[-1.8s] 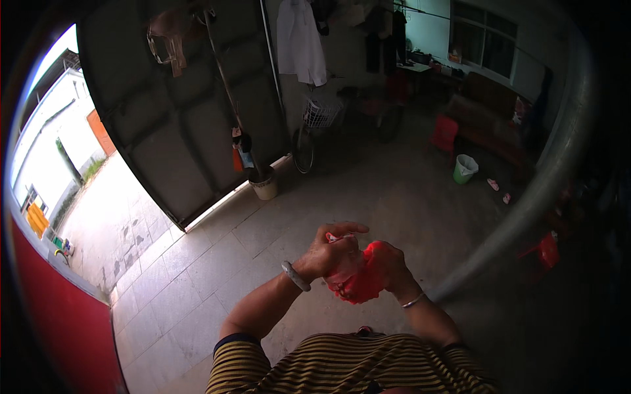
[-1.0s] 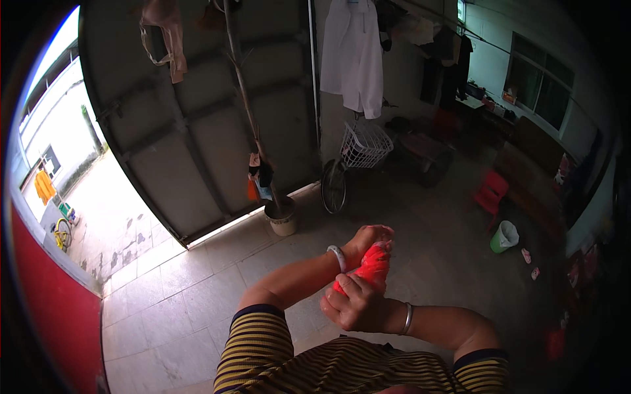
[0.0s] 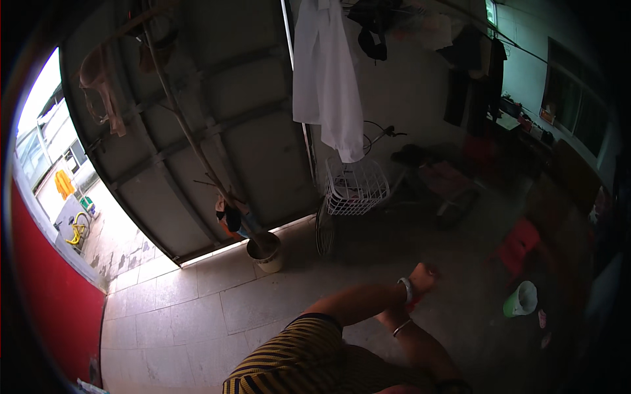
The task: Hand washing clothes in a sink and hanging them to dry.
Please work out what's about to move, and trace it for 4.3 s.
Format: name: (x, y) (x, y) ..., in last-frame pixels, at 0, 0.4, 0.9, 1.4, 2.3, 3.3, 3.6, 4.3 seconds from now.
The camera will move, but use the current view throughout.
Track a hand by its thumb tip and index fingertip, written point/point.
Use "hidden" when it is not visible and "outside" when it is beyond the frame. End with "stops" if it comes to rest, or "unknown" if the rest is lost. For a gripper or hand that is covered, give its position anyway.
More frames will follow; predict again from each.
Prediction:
red and pink patterned towel: (412, 302) (421, 266) (439, 221) (432, 203) (359, 219) (358, 200) (357, 218) (353, 233)
left hand: (437, 273)/(439, 273) (433, 234)/(437, 237) (419, 212)/(425, 216) (410, 207)/(427, 210) (338, 212)/(341, 201) (338, 205)/(328, 185) (336, 223)/(325, 203) (334, 236)/(319, 223)
right hand: (374, 290)/(369, 286) (383, 273)/(385, 266) (444, 201)/(445, 200) (439, 182)/(436, 180) (384, 212)/(380, 214) (383, 12)/(380, 7) (366, 4)/(368, 1) outside

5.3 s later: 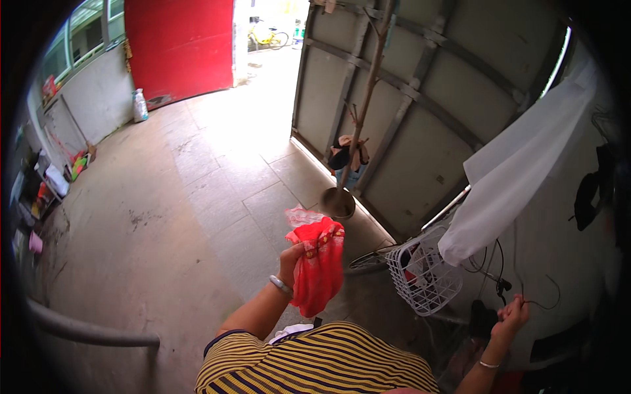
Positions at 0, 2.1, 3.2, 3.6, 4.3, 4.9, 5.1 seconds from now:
red and pink patterned towel: (317, 264) (212, 114) (191, 78) (208, 66) (209, 57) (222, 53) (237, 72)
black wire hanger: (519, 291) (218, 102) (219, 84) (231, 71) (217, 50) (230, 47) (241, 41)
left hand: (305, 242)/(327, 233) (206, 114)/(206, 109) (190, 66)/(194, 66) (203, 50)/(206, 50) (224, 51)/(228, 54) (222, 74)/(222, 71) (231, 70)/(232, 70)
right hand: (520, 299)/(518, 294) (224, 93)/(221, 89) (221, 72)/(219, 77) (228, 62)/(225, 66) (221, 43)/(217, 48) (236, 40)/(231, 44) (248, 33)/(243, 38)

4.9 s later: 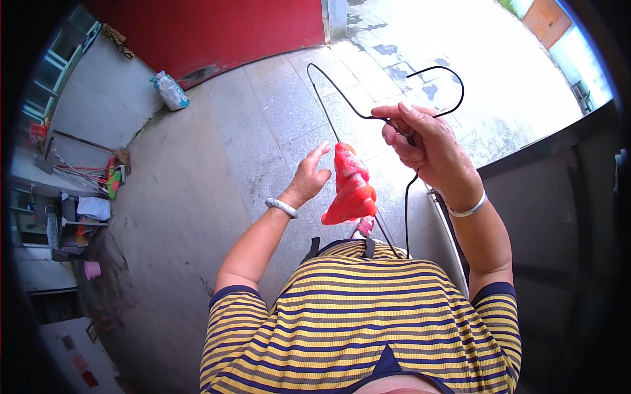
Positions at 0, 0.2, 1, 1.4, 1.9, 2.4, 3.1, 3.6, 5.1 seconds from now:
red and pink patterned towel: (351, 187) (378, 153) (416, 117) (422, 100) (444, 75) (456, 57) (449, 48) (463, 39) (473, 11)
black wire hanger: (380, 143) (425, 101) (450, 87) (463, 69) (480, 63) (485, 55) (472, 27) (484, 26) (487, 7)
left hand: (333, 163)/(332, 144) (361, 144)/(362, 140) (416, 68)/(420, 69) (409, 96)/(403, 75) (444, 55)/(447, 61) (462, 40)/(467, 46) (447, 45)/(446, 50) (461, 32)/(460, 33) (472, 11)/(472, 12)
right hand: (410, 102)/(382, 110) (456, 67)/(431, 75) (475, 62)/(455, 67) (495, 50)/(474, 52) (503, 50)/(487, 50) (499, 42)/(486, 46) (489, 20)/(480, 23) (496, 22)/(487, 23) (494, 0)/(488, 2)

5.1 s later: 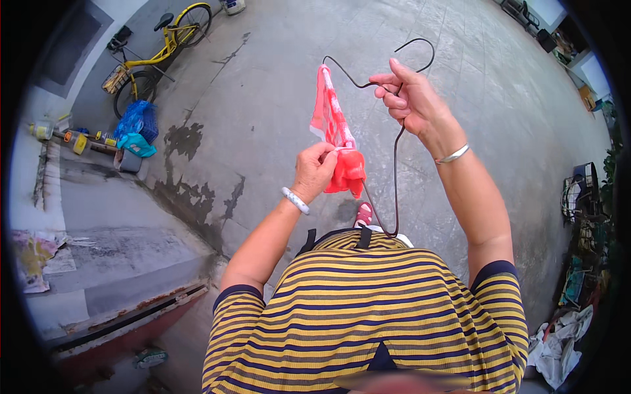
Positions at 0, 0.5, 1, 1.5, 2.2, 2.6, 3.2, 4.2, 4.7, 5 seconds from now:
red and pink patterned towel: (338, 143) (360, 88) (345, 34) (348, 10) (346, 8) (344, 12) outside (352, 26) (348, 31) (345, 18)
black wire hanger: (375, 120) (374, 60) (367, 3) outside outside outside outside outside outside outside
left hand: (336, 153)/(337, 153) (385, 135)/(392, 130) (352, 77)/(357, 73) outside outside outside outside outside outside outside
right hand: (392, 60)/(372, 80) (384, 14)/(372, 30) outside outside outside outside outside (414, 31)/(414, 29) (416, 25)/(414, 26) (415, 23)/(418, 21)

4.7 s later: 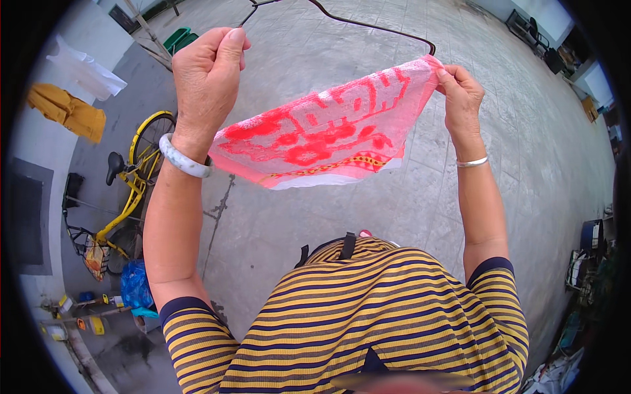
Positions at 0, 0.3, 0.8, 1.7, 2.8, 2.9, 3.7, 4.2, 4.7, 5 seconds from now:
red and pink patterned towel: (323, 131) (316, 135) (327, 124) (319, 108) (308, 127) (303, 132) (311, 153) (316, 178) (322, 178) (335, 179)
black wire hanger: (306, 41) (308, 48) (334, 55) (240, 60) (245, 78) (239, 88) (335, 146) (378, 198) (449, 176) hidden
left hand: (243, 30)/(249, 41) (247, 30)/(256, 40) (264, 9)/(270, 29) (281, 148)/(274, 143) (271, 211)/(272, 210) (267, 226)/(269, 225) (260, 258)/(262, 259) (274, 275)/(276, 274) (279, 282)/(280, 282) (281, 284)/(284, 285)
right hand: (441, 67)/(437, 69) (441, 65)/(440, 58) (418, 61)/(415, 59) (428, 49)/(432, 59) (424, 61)/(425, 67) (426, 66)/(426, 72) (472, 121)/(461, 108) (493, 163)/(492, 152) (504, 161)/(505, 142) (518, 163)/(520, 143)

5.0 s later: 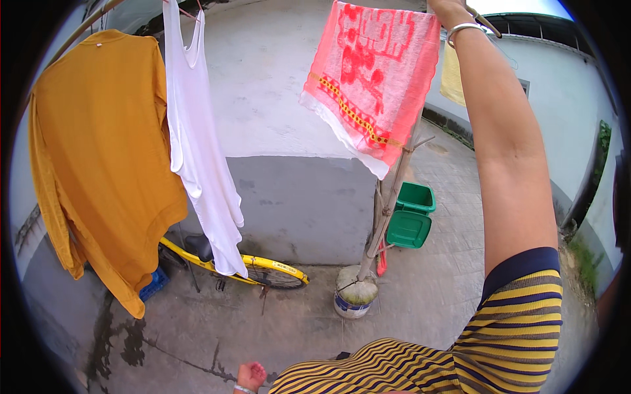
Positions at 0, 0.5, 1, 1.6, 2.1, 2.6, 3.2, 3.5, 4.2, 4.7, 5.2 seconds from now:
red and pink patterned towel: (373, 81) (367, 79) (366, 93) (366, 93) (366, 93) (366, 93) hidden hidden hidden hidden hidden
left hand: (252, 361)/(256, 362) (256, 374)/(258, 375) (269, 359)/(272, 361) (277, 348)/(280, 349) (281, 387)/(284, 389) outside unknown

